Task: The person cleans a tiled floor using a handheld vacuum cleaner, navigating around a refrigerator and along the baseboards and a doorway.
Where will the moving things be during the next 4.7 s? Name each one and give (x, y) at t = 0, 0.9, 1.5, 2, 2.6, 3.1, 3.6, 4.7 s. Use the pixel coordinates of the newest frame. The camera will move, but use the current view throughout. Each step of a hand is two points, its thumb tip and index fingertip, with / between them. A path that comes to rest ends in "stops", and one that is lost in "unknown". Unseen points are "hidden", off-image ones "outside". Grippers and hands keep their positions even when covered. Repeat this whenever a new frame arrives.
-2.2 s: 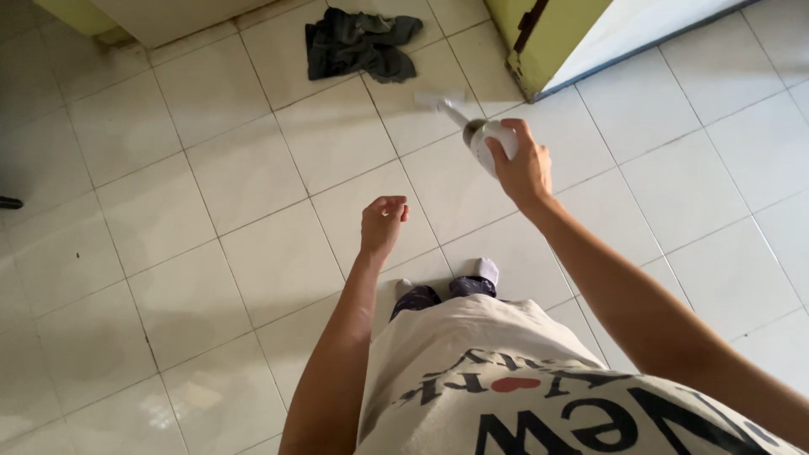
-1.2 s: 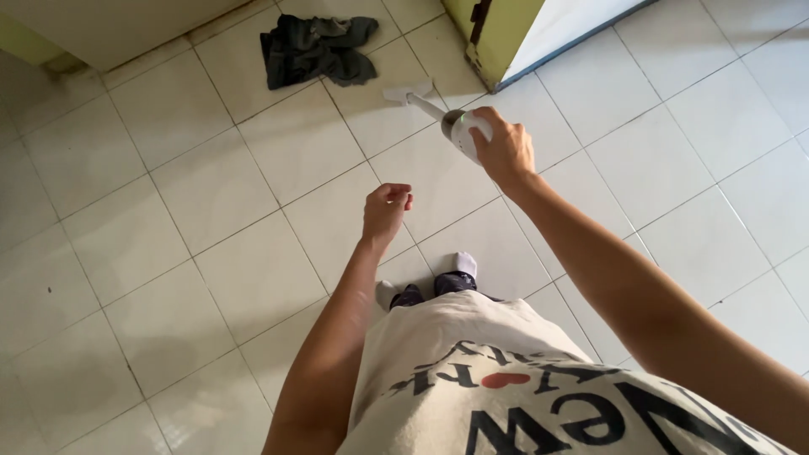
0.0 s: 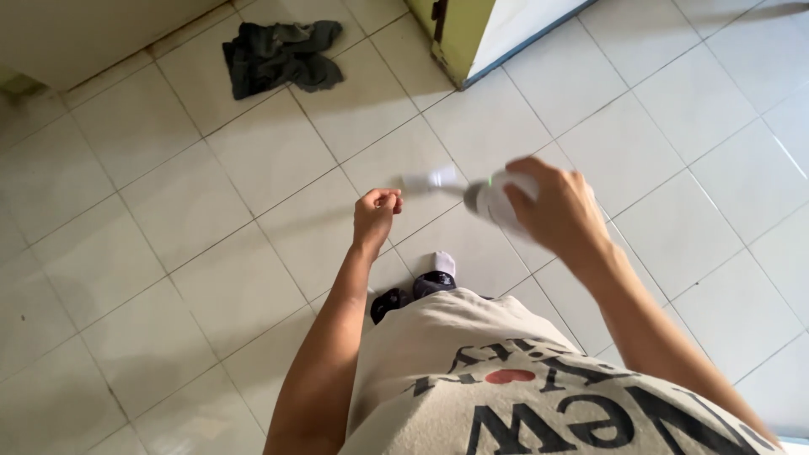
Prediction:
white handheld stick vacuum cleaner: (487, 198) (537, 187) (529, 201) (534, 159) (521, 148) (532, 191) (555, 178) (554, 184)
left hand: (391, 195)/(401, 194) (458, 210)/(465, 210) (434, 159)/(442, 161) (438, 165)/(445, 167) (443, 159)/(449, 161) (454, 155)/(460, 157) (451, 151)/(458, 156) (464, 154)/(471, 156)
right hand: (508, 188)/(505, 163) (549, 206)/(557, 188) (552, 208)/(561, 189) (555, 170)/(560, 151) (528, 174)/(538, 156) (546, 204)/(554, 189) (583, 180)/(590, 160) (582, 188)/(591, 200)

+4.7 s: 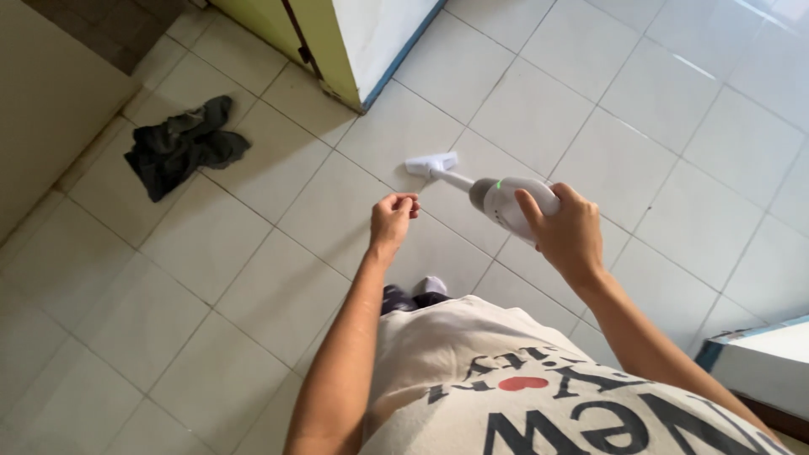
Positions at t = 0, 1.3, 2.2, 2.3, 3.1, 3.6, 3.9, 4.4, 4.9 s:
white handheld stick vacuum cleaner: (490, 197) (516, 140) (516, 150) (515, 162) (504, 148) (505, 121) (523, 147) (493, 133) (473, 184)
left hand: (409, 199)/(417, 198) (435, 167)/(445, 168) (430, 167)/(440, 166) (430, 166)/(440, 166) (432, 164)/(441, 168) (413, 157)/(428, 151) (411, 167)/(422, 162) (397, 169)/(408, 164) (380, 202)/(391, 195)
right hand: (514, 191)/(533, 196) (535, 158)/(540, 137) (538, 166)/(541, 144) (536, 165)/(537, 145) (522, 151)/(528, 131) (513, 138)/(523, 116) (552, 133)/(556, 116) (510, 156)/(526, 144) (502, 168)/(517, 151)

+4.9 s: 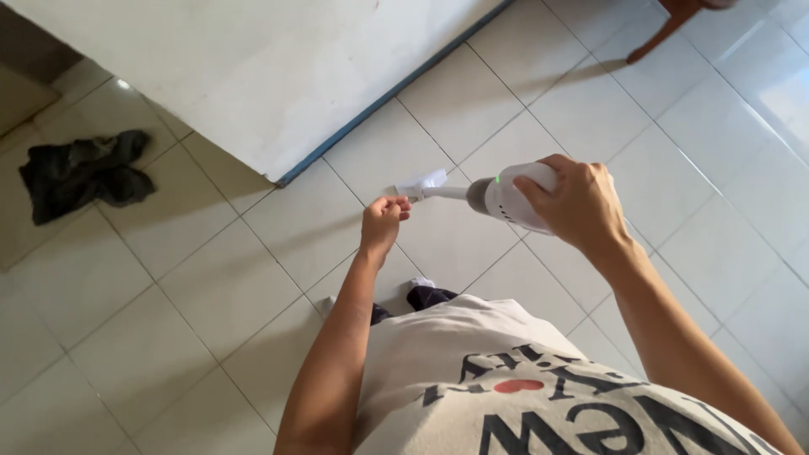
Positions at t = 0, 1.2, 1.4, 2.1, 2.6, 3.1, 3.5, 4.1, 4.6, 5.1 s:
white handheld stick vacuum cleaner: (489, 197) (437, 166) (436, 164) (431, 171) (439, 199) (384, 229) (342, 293) (334, 415) (296, 408) (297, 437)
left hand: (394, 204)/(406, 200) (357, 240)/(367, 236) (358, 239)/(368, 233) (353, 246)/(364, 244) (349, 255)/(354, 252) (351, 303)/(353, 289) (353, 367)/(353, 352) outside/(338, 452) outside outside
right hand: (519, 185)/(536, 171) (458, 159)/(467, 140) (451, 166)/(463, 147) (473, 165)/(460, 147) (487, 195)/(474, 183) (420, 201)/(404, 189) (386, 293)/(379, 276) (340, 393)/(343, 359) (317, 393)/(332, 376) (296, 418)/(309, 386)

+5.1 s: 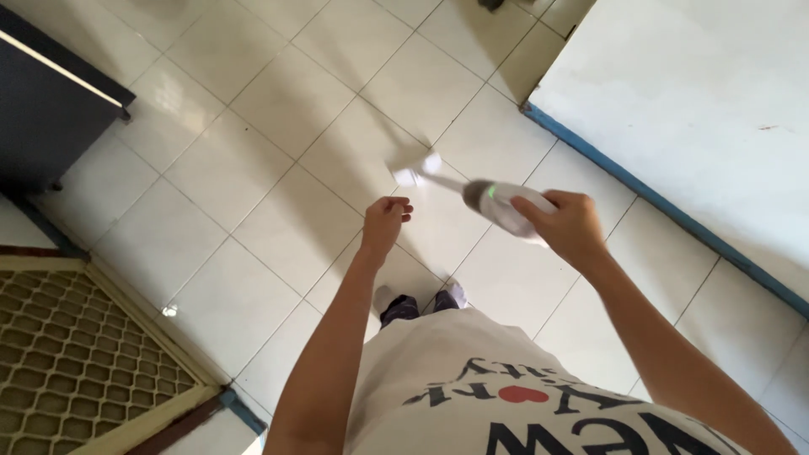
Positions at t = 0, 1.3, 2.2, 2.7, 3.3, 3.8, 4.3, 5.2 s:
white handheld stick vacuum cleaner: (484, 197) (451, 170) (430, 153) (433, 168) (418, 184) (395, 178) (397, 195) (388, 203)
left hand: (398, 206)/(407, 202) (384, 213)/(394, 209) (359, 212)/(368, 205) (361, 226)/(370, 217) (360, 241)/(369, 232) (362, 253)/(371, 244) (355, 255)/(363, 246) (351, 258)/(361, 249)
right hand: (514, 201)/(528, 207) (482, 206)/(487, 191) (454, 178)/(460, 167) (478, 146)/(487, 127) (454, 191)/(460, 178) (426, 179)/(437, 170) (432, 195)/(450, 189) (419, 213)/(430, 205)

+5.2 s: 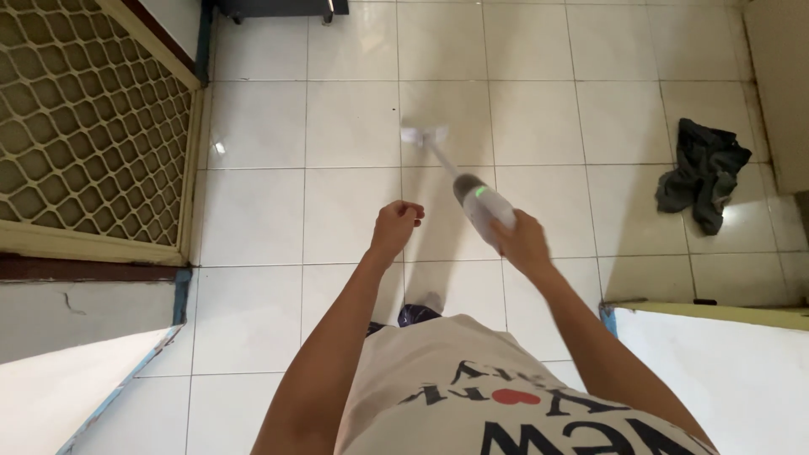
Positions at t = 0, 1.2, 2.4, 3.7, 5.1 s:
white handheld stick vacuum cleaner: (473, 195) (472, 216) (451, 188) (406, 167) (413, 209)
left hand: (410, 211)/(421, 211) (399, 215)/(409, 214) (399, 217)/(409, 215) (370, 252)/(381, 248) (339, 271)/(345, 263)
right hand: (491, 221)/(501, 224) (504, 222)/(520, 224) (476, 197)/(488, 204) (423, 184)/(436, 181) (440, 241)/(444, 245)

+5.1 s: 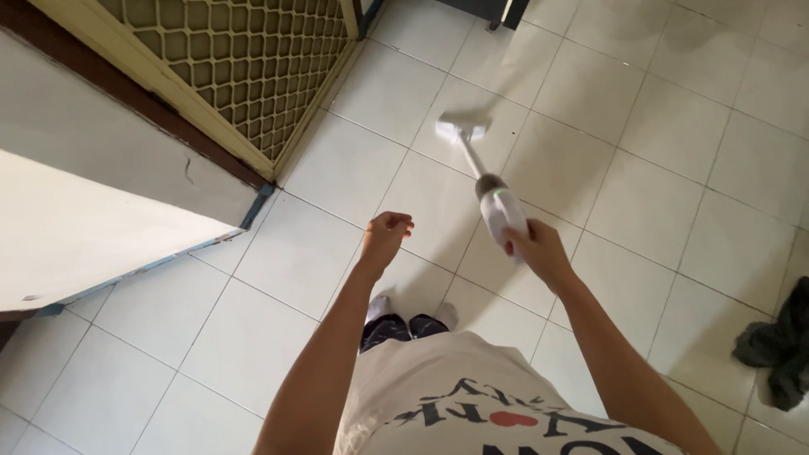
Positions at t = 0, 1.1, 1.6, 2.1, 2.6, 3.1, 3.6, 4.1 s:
white handheld stick vacuum cleaner: (493, 195) (478, 210) (476, 200) (448, 183) (472, 239) (431, 183) (457, 260) (433, 255)
left hand: (402, 225)/(409, 222) (406, 224)/(413, 220) (411, 231)/(416, 224) (400, 231)/(405, 225) (399, 231)/(407, 226) (386, 231)/(393, 226) (387, 231)/(394, 225) (375, 249)/(379, 242)
right hand: (507, 232)/(508, 240) (509, 246)/(510, 245) (505, 197)/(522, 195) (471, 223)/(476, 217) (511, 238)/(535, 231) (453, 221)/(463, 211) (500, 251)/(519, 238) (479, 250)/(497, 235)

